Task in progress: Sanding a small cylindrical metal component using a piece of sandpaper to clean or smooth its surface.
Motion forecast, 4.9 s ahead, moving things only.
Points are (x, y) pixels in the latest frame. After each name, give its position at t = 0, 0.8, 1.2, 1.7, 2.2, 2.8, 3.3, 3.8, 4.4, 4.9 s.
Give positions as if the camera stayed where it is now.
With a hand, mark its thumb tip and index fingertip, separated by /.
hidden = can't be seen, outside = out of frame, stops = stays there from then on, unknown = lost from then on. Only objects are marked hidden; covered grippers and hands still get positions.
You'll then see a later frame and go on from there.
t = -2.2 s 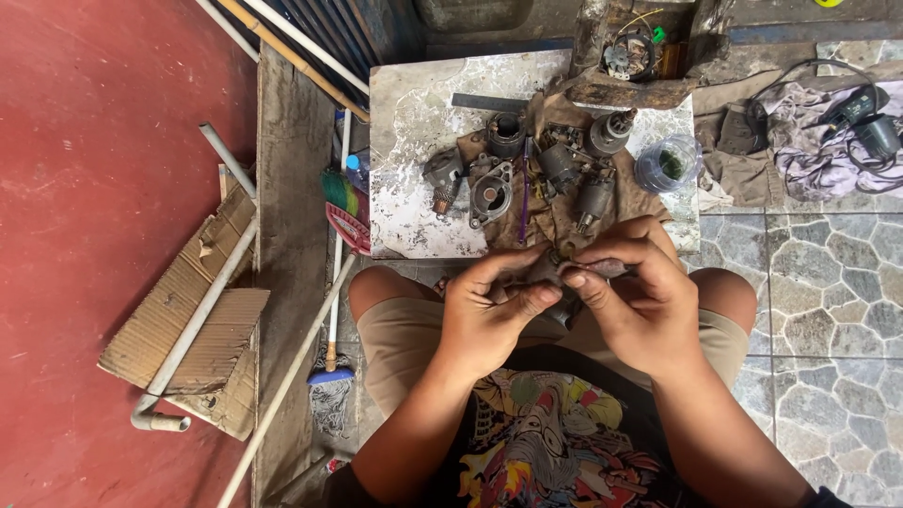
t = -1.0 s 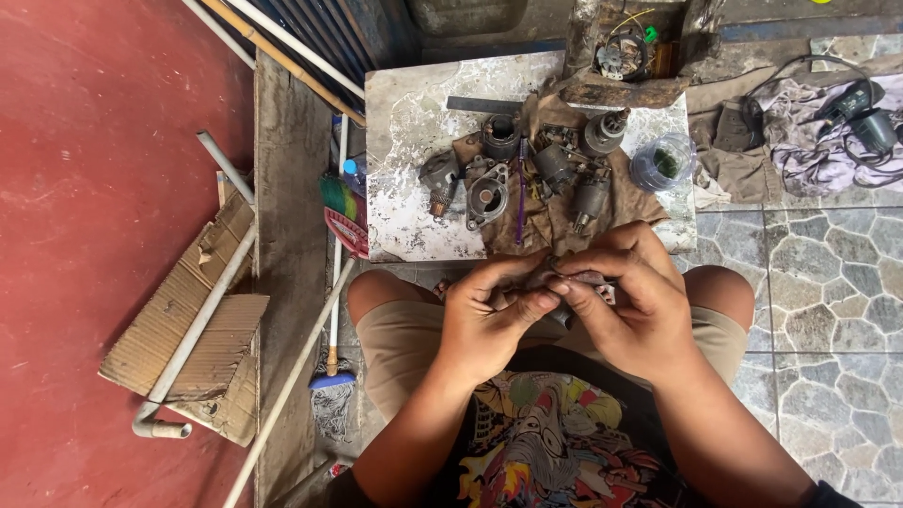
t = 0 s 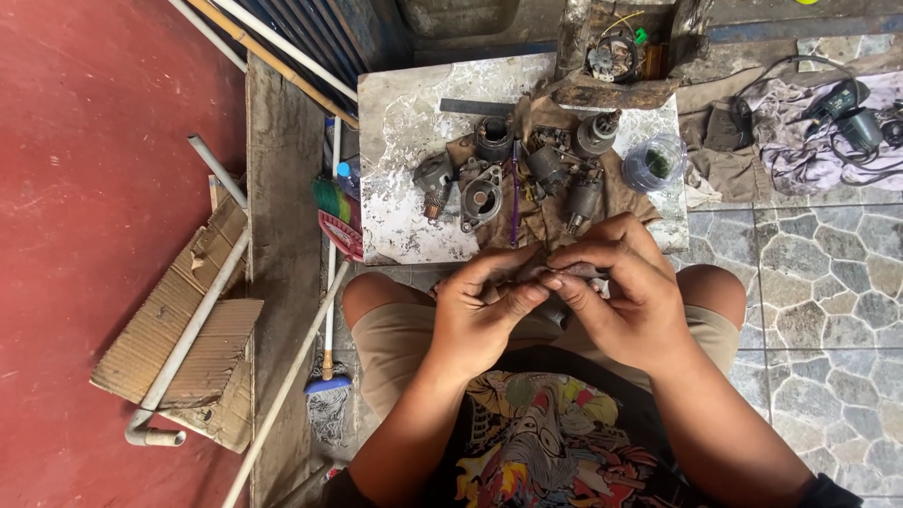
small metal cylindrical plunger: (529, 272) (502, 253) (512, 257) (524, 263) (531, 276) (519, 271) (520, 268) (526, 269) stops
reddish piece of sandpaper: (586, 278) (602, 258) (601, 256) (583, 263) (575, 266) (584, 280) (595, 254) (595, 276) (570, 294) (588, 279)
left hand: (541, 289)/(531, 251) (482, 245)/(505, 231) (490, 250)/(514, 239) (503, 258)/(518, 228) (512, 265)/(529, 247) (499, 260)/(520, 233) (505, 268)/(521, 227) (537, 299)/(517, 257) (544, 297)/(512, 264) (539, 287)/(516, 242)
right hand: (551, 271)/(555, 256) (589, 259)/(600, 237) (589, 264)/(608, 239) (564, 270)/(571, 247) (542, 266)/(557, 249) (550, 276)/(560, 266) (580, 267)/(588, 229) (575, 279)/(583, 259) (560, 295)/(555, 276) (560, 268)/(560, 258)

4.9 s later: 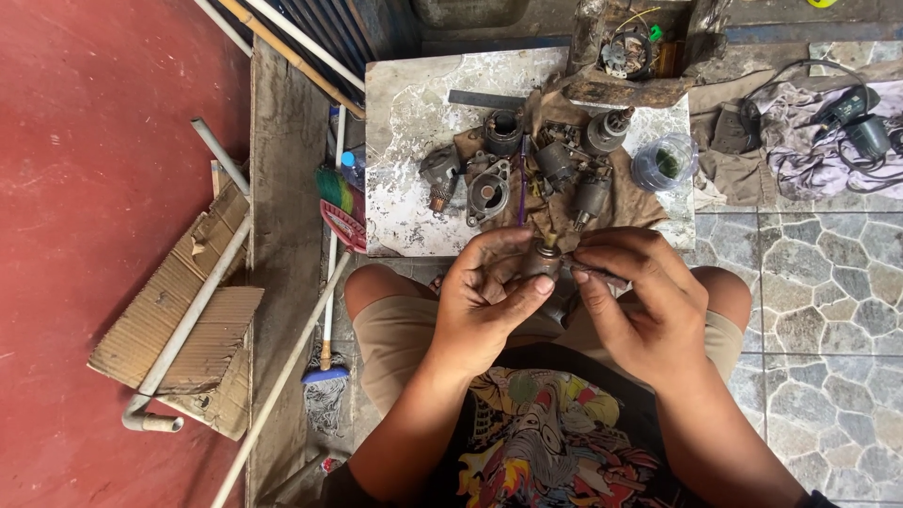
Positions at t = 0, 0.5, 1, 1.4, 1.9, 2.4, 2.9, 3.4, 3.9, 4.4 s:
small metal cylindrical plunger: (542, 267) (544, 273) (546, 278) (542, 273) (543, 271) (546, 271) (544, 267) (543, 267) (523, 258) (535, 254)
reddish piece of sandpaper: (604, 278) (602, 265) (596, 271) (596, 268) (599, 271) (604, 273) (607, 272) (599, 268) (608, 257) (573, 266)
left hand: (552, 284)/(529, 237) (556, 295)/(542, 249) (568, 296)/(553, 251) (562, 293)/(547, 246) (561, 292)/(546, 247) (567, 294)/(551, 248) (558, 295)/(543, 245) (558, 294)/(547, 244) (517, 251)/(512, 231) (493, 239)/(507, 242)
right hand: (575, 266)/(576, 255) (575, 271)/(577, 257) (567, 270)/(576, 257) (564, 267)/(569, 253) (565, 267)/(565, 256) (572, 270)/(571, 259) (579, 268)/(578, 259) (570, 265)/(570, 254) (583, 265)/(590, 245) (540, 276)/(546, 255)

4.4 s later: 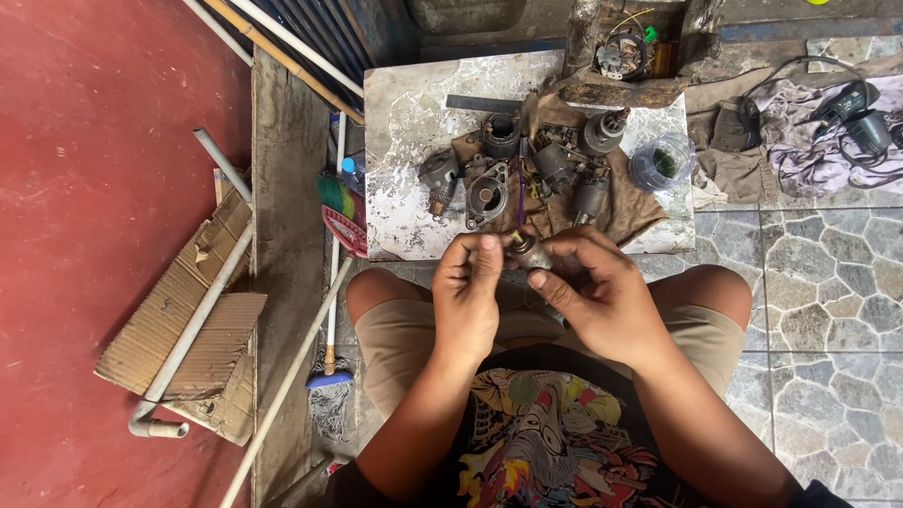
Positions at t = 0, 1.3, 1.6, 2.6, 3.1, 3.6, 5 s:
small metal cylindrical plunger: (531, 255) (536, 273) (538, 268) (539, 267) (510, 265) (524, 273) (520, 270)
reddish piece of sandpaper: (567, 267) (583, 264) (594, 265) (600, 267) (622, 255) (589, 262) (589, 269)
left hand: (489, 241)/(503, 244) (547, 287)/(542, 248) (547, 290)/(537, 252) (549, 294)/(543, 250) (490, 255)/(527, 245) (512, 278)/(531, 251) (526, 285)/(529, 247)
right hand: (535, 277)/(541, 256) (559, 269)/(571, 252) (562, 266)/(574, 254) (568, 267)/(573, 257) (604, 252)/(615, 235) (572, 270)/(584, 237) (559, 272)/(572, 247)

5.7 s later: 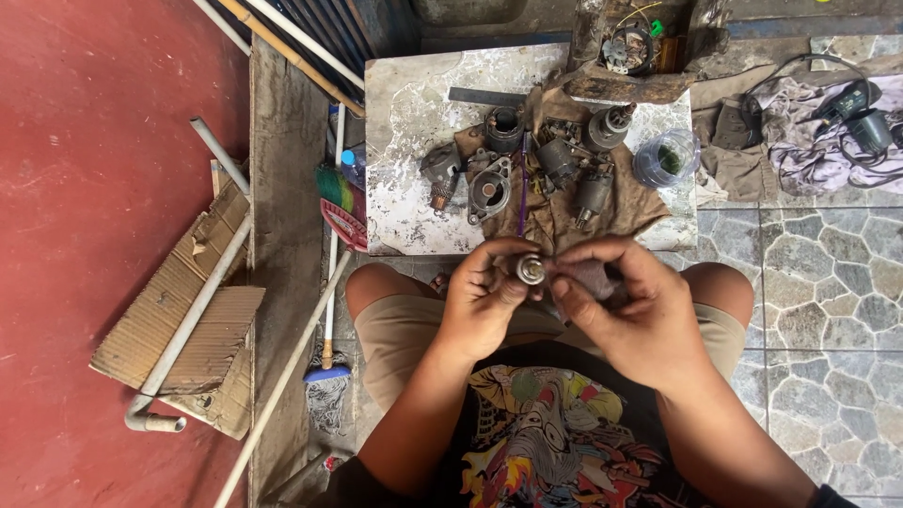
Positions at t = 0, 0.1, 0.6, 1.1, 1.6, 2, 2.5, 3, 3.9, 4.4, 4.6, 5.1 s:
reddish piece of sandpaper: (583, 279) (585, 287) (604, 262) (589, 270) (614, 258) (604, 244) (559, 264) (573, 270) hidden hidden hidden (622, 235)
left hand: (523, 278)/(531, 245) (497, 269)/(524, 241) (538, 285)/(532, 248) (546, 297)/(534, 253) (506, 272)/(522, 236) (495, 248)/(539, 241) (505, 239)/(539, 237) (541, 269)/(536, 257) (523, 265)/(522, 257) stops
right hand: (550, 283)/(555, 256) (559, 303)/(561, 274) (587, 265)/(596, 236) (554, 281)/(564, 254) (605, 262)/(623, 220) (594, 250)/(609, 227) (541, 271)/(541, 240) (561, 264)/(552, 244) (538, 297)/(524, 280) (552, 296)/(536, 280) (551, 300)/(535, 283) (615, 238)/(607, 217)

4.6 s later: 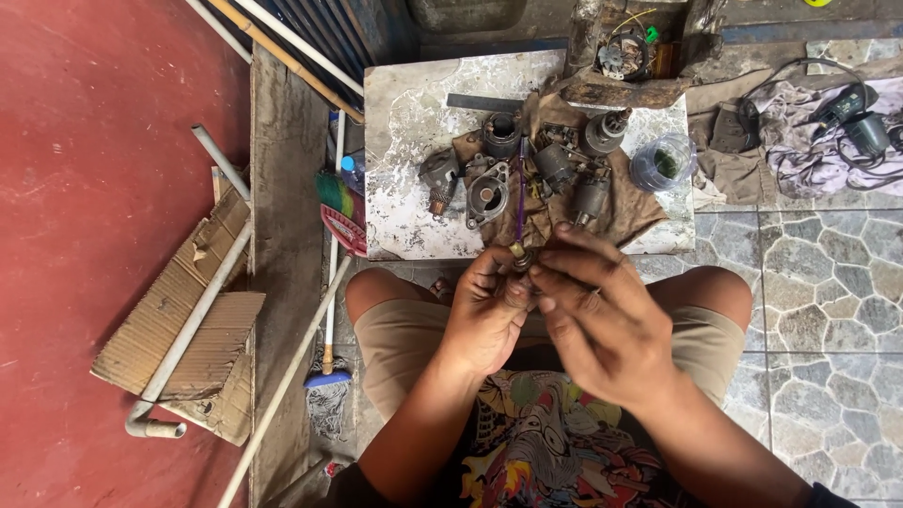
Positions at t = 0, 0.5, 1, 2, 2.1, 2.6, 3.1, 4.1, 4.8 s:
small metal cylindrical plunger: (526, 264) (536, 268) (522, 267) (548, 273) (550, 274) (549, 273) (549, 272) (534, 253) (529, 252)
reddish piece of sandpaper: hidden (616, 237) (600, 243) (589, 254) (585, 252) (593, 263) (585, 256) (643, 247) (633, 236)
left hand: (526, 274)/(526, 262) (523, 269)/(539, 247) (509, 249)/(540, 245) (556, 294)/(560, 247) (558, 293)/(560, 254) (551, 286)/(557, 251) (553, 290)/(560, 255) (527, 273)/(537, 234) (508, 259)/(535, 218)
right hand: (546, 302)/(530, 285) (609, 240)/(601, 220) (598, 246)/(601, 222) (564, 263)/(579, 241) (558, 257)/(573, 238) (569, 263)/(577, 246) (558, 256)/(566, 241) (621, 253)/(645, 239) (633, 232)/(636, 217)

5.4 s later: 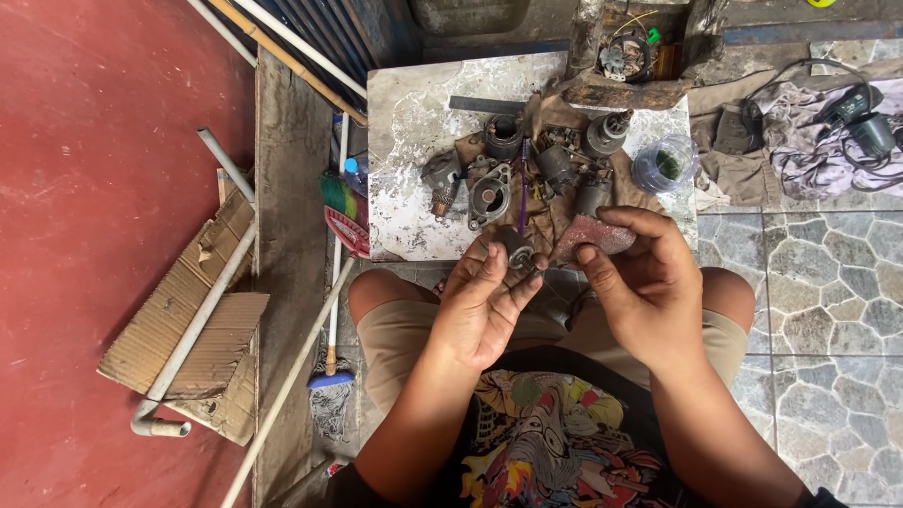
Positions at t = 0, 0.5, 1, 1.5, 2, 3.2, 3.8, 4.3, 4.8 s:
small metal cylindrical plunger: (515, 248) (510, 245) (520, 255) (524, 258) (517, 258) (533, 272) stops
reddish piece of sandpaper: (594, 238) (587, 243) (568, 261) (570, 264) (604, 248) (603, 233) (584, 256) (579, 265) (570, 262)
left hand: (499, 248)/(511, 244) (491, 245)/(507, 235) (504, 247)/(522, 222) (510, 261)/(518, 234) (507, 265)/(510, 217) (514, 269)/(533, 238) (545, 283)/(538, 238) (548, 285)/(540, 250) (548, 285)/(539, 245)
right hand: (594, 254)/(610, 219) (575, 262)/(599, 216) (553, 270)/(568, 234) (548, 269)/(567, 241) (594, 252)/(605, 222) (595, 233)/(608, 210) (564, 266)/(569, 243) (558, 264)/(559, 249) (554, 258)/(554, 242)

